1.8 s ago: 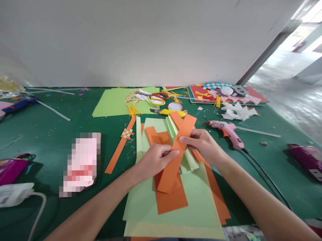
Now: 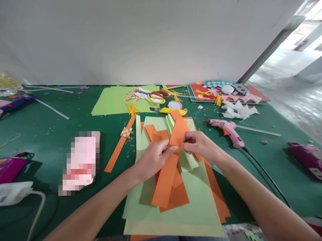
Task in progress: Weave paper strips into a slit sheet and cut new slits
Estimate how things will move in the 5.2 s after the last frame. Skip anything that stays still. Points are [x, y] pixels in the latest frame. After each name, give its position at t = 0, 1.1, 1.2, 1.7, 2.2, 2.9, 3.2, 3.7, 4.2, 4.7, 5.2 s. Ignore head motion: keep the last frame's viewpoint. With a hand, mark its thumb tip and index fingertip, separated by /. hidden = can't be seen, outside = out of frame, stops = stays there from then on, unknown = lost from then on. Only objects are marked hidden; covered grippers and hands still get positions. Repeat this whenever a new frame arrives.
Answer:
folded orange paper strip: [171, 161] [172, 168] [171, 171] [167, 179] [163, 177] [165, 178] [163, 181] [165, 177] [180, 191] [181, 185] [173, 168]
left hand: [177, 146]/[167, 154] [182, 154]/[168, 159] [181, 151]/[166, 157] [179, 146]/[166, 157] [176, 144]/[163, 154] [176, 145]/[161, 153] [177, 147]/[163, 155] [176, 143]/[162, 152] [176, 142]/[172, 152] [171, 137]/[167, 146] [163, 129]/[161, 135]
right hand: [182, 146]/[184, 149] [186, 134]/[197, 141] [185, 135]/[195, 142] [180, 140]/[188, 147] [180, 150]/[184, 151] [181, 151]/[182, 152] [185, 146]/[187, 147] [186, 135]/[187, 139] [178, 144]/[181, 148] [175, 149]/[178, 152] [175, 154]/[177, 156]

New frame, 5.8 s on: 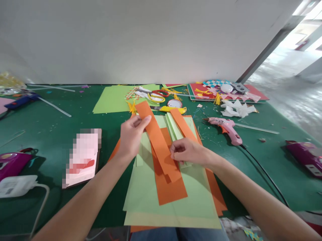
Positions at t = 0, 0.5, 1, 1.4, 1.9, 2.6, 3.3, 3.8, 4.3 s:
folded orange paper strip: [156, 138] [153, 136] [200, 117] [185, 133] [200, 115] [182, 137] [185, 166] stops
folded orange paper strip: [185, 130] [185, 130] [185, 130] [188, 128] [193, 126] [188, 153] [193, 179] stops
folded orange paper strip: [164, 169] [164, 169] [162, 158] [161, 159] [162, 150] [163, 166] [161, 159] [161, 159] [163, 141]
left hand: [152, 117]/[150, 122] [146, 116]/[146, 115] [155, 130]/[153, 123] [153, 131]/[162, 123] [157, 128]/[154, 115] [166, 139]/[166, 128] [163, 138]/[168, 137] [163, 141]/[168, 142] [157, 134]/[174, 138]
right hand: [174, 157]/[174, 159] [174, 137]/[175, 142] [201, 115]/[199, 108] [186, 129]/[188, 115] [196, 118]/[195, 118] [178, 133]/[177, 128] [171, 167]/[168, 160] [165, 214]/[160, 184] [175, 144]/[174, 149]

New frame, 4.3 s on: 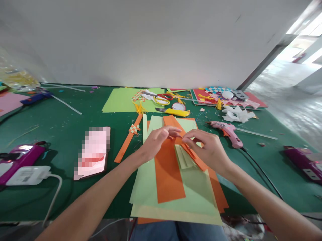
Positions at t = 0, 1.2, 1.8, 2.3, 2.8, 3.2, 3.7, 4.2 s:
folded orange paper strip: [174, 136] [174, 129] [172, 127] [171, 127] [171, 128] [172, 128] [172, 127] [171, 125]
wide orange paper strip: [168, 167] [166, 165] [182, 139] [185, 140] [186, 140] [188, 141] [188, 140] [187, 136]
wide light green paper strip: hidden hidden [169, 173] [166, 176] [169, 172] [176, 178] hidden hidden
left hand: [171, 128]/[183, 134] [180, 140]/[181, 143] [180, 140]/[174, 143] [178, 140]/[172, 143] [180, 141]/[172, 146] [181, 143]/[177, 144] [181, 142]/[177, 142] [179, 138]/[172, 143]
right hand: [184, 139]/[183, 144] [172, 183]/[170, 175] [188, 176]/[191, 166] [176, 199]/[172, 186] [177, 188]/[178, 193] [190, 194]/[187, 199] unknown

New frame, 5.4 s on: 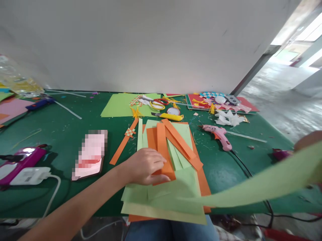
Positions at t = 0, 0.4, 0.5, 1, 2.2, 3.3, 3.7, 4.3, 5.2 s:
folded orange paper strip: [162, 143] [160, 132] stops
wide orange paper strip: [168, 165] [153, 137] stops
wide light green paper strip: hidden [219, 101] [201, 107] [168, 145] [165, 140] [167, 149] [165, 154] [164, 156] [164, 156]
wide light green paper strip: [165, 192] [159, 183] stops
left hand: [170, 180]/[161, 172] [169, 130]/[173, 135] [167, 123]/[171, 125] [170, 134]/[172, 138] [176, 138]/[175, 136] [179, 140]/[179, 150] [176, 137]/[180, 151] [175, 136]/[183, 144] [176, 137]/[182, 149]

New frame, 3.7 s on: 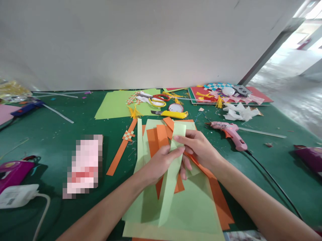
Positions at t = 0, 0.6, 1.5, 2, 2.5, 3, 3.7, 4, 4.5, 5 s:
wide light green paper strip: [173, 171] [172, 175] [172, 176] [177, 172] [177, 165] [176, 161] [177, 158] [181, 150] [181, 144] [181, 138]
left hand: [185, 146]/[192, 164] [184, 145]/[195, 153] [185, 146]/[195, 161] [188, 151]/[197, 166] [188, 150]/[194, 167] [185, 149]/[193, 166] [187, 150]/[192, 166] [188, 152]/[195, 172] [187, 150]/[196, 170] [186, 149]/[197, 168]
right hand: [176, 135]/[181, 144] [177, 135]/[181, 145] [178, 133]/[181, 142] [183, 128]/[183, 133] [177, 136]/[180, 143] [174, 140]/[178, 149] [174, 140]/[181, 151] [178, 135]/[179, 140] [176, 139]/[178, 146] [175, 141]/[180, 152]

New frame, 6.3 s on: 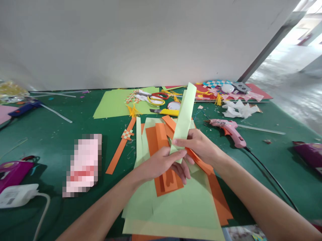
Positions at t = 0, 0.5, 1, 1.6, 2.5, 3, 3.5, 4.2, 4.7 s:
wide light green paper strip: [184, 124] [185, 122] [193, 114] [186, 106] [188, 109] [189, 115] [179, 127] [182, 131] [182, 131]
left hand: [187, 150]/[196, 165] [185, 148]/[195, 163] [184, 146]/[182, 162] [177, 140]/[175, 156] [178, 143]/[175, 159] [181, 145]/[176, 162] [179, 143]/[174, 157] [181, 144]/[167, 156] [181, 144]/[168, 158]
right hand: [172, 143]/[179, 151] [174, 142]/[179, 150] [179, 135]/[180, 142] [177, 143]/[184, 147] [178, 151]/[177, 152] [188, 128]/[194, 133] [182, 135]/[185, 138] [178, 138]/[177, 141] [177, 139]/[175, 141]

